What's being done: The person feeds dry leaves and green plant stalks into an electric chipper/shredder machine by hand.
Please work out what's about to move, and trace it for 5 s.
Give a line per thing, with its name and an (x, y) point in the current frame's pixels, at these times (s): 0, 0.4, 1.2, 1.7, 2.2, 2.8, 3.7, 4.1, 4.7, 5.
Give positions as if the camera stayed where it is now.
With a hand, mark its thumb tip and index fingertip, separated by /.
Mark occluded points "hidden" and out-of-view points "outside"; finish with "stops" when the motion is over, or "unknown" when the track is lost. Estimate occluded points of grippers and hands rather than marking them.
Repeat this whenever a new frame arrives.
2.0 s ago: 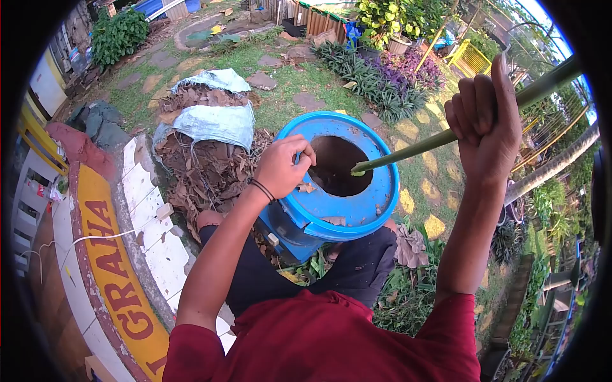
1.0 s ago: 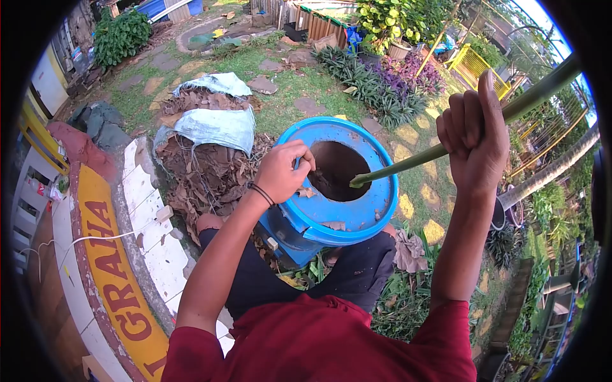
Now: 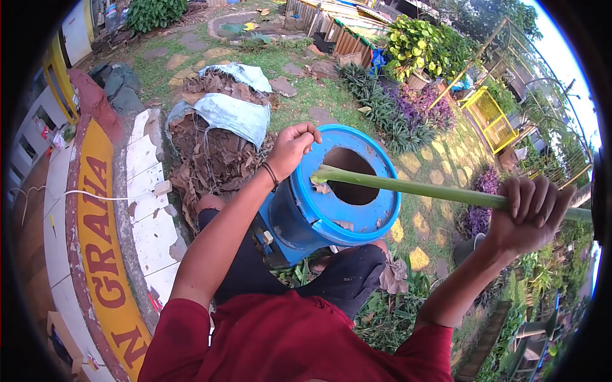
long green plant stalk: (473, 198) (489, 190) (481, 231) (493, 217) (469, 233) (471, 240) (502, 233) (512, 268) (373, 297) (382, 295)
left hand: (311, 137)/(318, 143) (304, 149)/(308, 156) (309, 153)/(313, 160) (307, 156)/(311, 162) (308, 157)/(312, 163) (310, 160)/(313, 165) (309, 165)/(313, 170) (247, 203)/(253, 205) (277, 273)/(276, 273) (192, 194)/(195, 191)
right hand: (570, 187)/(544, 225) (579, 197)/(546, 227) (579, 210)/(547, 255) (591, 233)/(557, 266) (570, 228)/(530, 267) (570, 247)/(526, 275) (561, 256)/(522, 268) (525, 243)/(508, 265) (363, 298)/(363, 312) (367, 295)/(363, 298)

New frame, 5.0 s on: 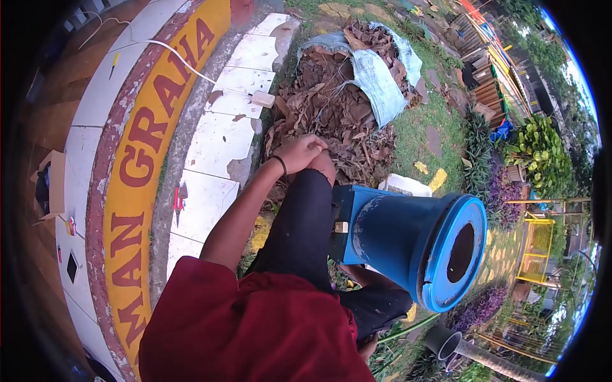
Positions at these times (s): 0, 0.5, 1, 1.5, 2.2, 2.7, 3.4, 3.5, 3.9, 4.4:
small bunch of dry brown leaves: (296, 110) (296, 110) (305, 97) (294, 94) (218, 142) (557, 273) (459, 268) hidden hidden hidden
left hand: (320, 150)/(322, 147) (305, 90)/(302, 74) (302, 99)/(303, 97) (292, 90)/(291, 91) (190, 92)/(201, 95) (580, 129)/(582, 145) (468, 274)/(469, 259) (485, 270)/(484, 254) (478, 220)/(478, 195) (475, 217)/(476, 194)

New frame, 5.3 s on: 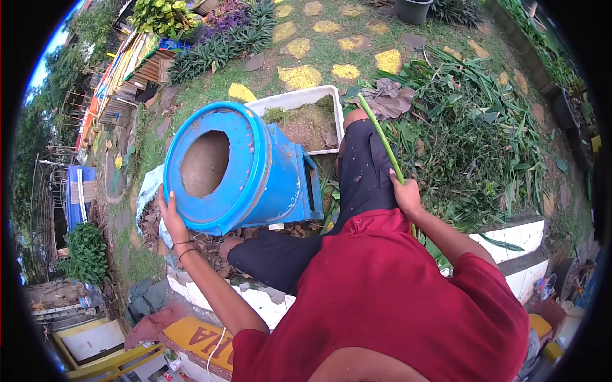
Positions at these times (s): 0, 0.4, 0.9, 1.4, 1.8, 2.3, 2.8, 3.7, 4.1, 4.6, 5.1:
long green plant stalk: (397, 172) (393, 170) (419, 105) (364, 66) (332, 88) (319, 98) (299, 124) (308, 141) (310, 100) (300, 120) (300, 91)
left hand: (170, 193)/(164, 184) (184, 217)/(173, 206) (187, 209)/(175, 204) stops
right hand: (390, 171)/(397, 193) (386, 169)/(394, 191) (408, 105)/(410, 130) (353, 54)/(349, 73) (321, 83)/(320, 99) (304, 108)/(304, 115) (294, 117)/(298, 118) (296, 137)/(298, 139) (299, 102)/(300, 113) (294, 120)/(298, 127) (294, 98)/(298, 109)

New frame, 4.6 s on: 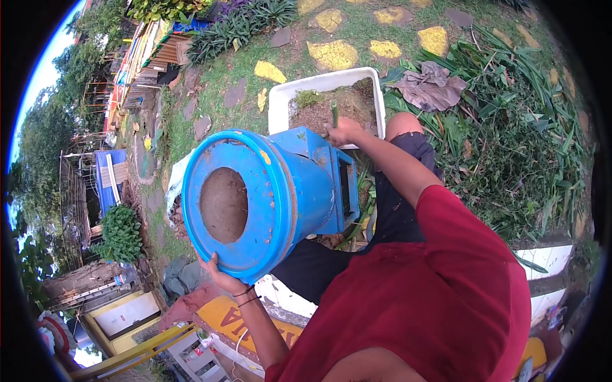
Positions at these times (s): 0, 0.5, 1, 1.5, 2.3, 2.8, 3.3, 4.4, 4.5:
long green plant stalk: (335, 121) (333, 91) (330, 100) (329, 136) (336, 84) (332, 102) (326, 111) (359, 93) (369, 93)
right hand: (327, 124)/(332, 129) (326, 102)/(332, 113) (324, 111)/(334, 121) (327, 135)/(330, 135) (320, 99)/(326, 113) (323, 113)/(330, 116) (319, 116)/(328, 123) (331, 94)/(330, 107) (337, 86)/(333, 98)

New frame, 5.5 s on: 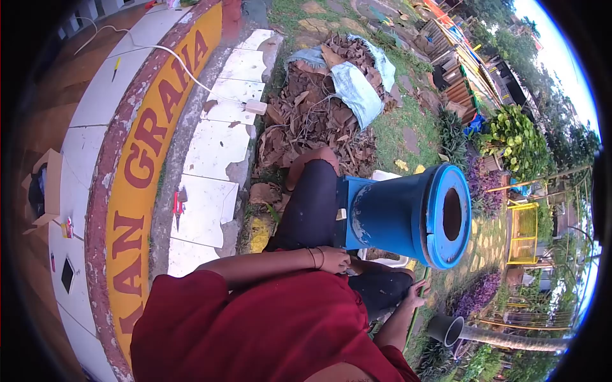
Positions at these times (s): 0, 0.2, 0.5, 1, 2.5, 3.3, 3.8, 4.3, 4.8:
long green plant stalk: (419, 300) (418, 300) (421, 307) hidden hidden (454, 313) (514, 343) (534, 344) (521, 356)
bunch of large dry brown leaves: (275, 138) (275, 138) (275, 138) (273, 138) (252, 121) (486, 134) (484, 233) (466, 231) (464, 230)
left hand: (344, 269)/(348, 264) (345, 227)/(351, 231) (265, 137)/(262, 133) (277, 135)/(257, 138) (252, 130)/(243, 140) (482, 120)/(480, 122) (475, 224)/(478, 213) (449, 228)/(453, 221) (447, 227)/(447, 221)

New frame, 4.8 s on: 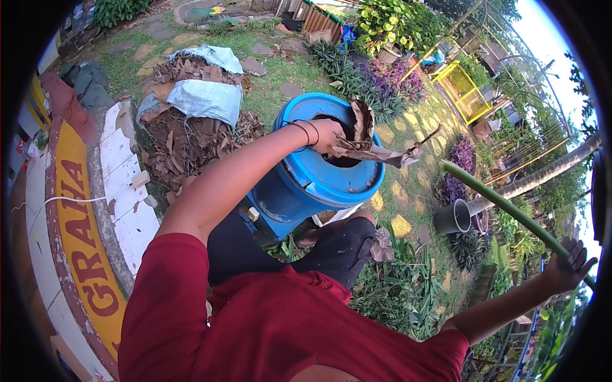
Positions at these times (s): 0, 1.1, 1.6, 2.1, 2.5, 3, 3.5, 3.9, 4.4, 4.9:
long green plant stalk: (535, 229) (459, 136) (461, 147) (488, 140) (461, 158) (505, 236) (488, 257) (444, 259) (387, 219) (356, 261)
bunch of large dry brown leaves: (363, 143) (364, 149) (359, 146) (373, 180) (395, 217) (385, 244) stops
left hand: (337, 156)/(335, 149) (334, 110)/(332, 93) (363, 121)/(370, 112) (329, 141)/(331, 131) (365, 231)/(375, 221) (374, 216)/(377, 207) (272, 170)/(278, 166) (400, 260)/(404, 233) (393, 264)/(391, 266) (375, 278)/(377, 279)

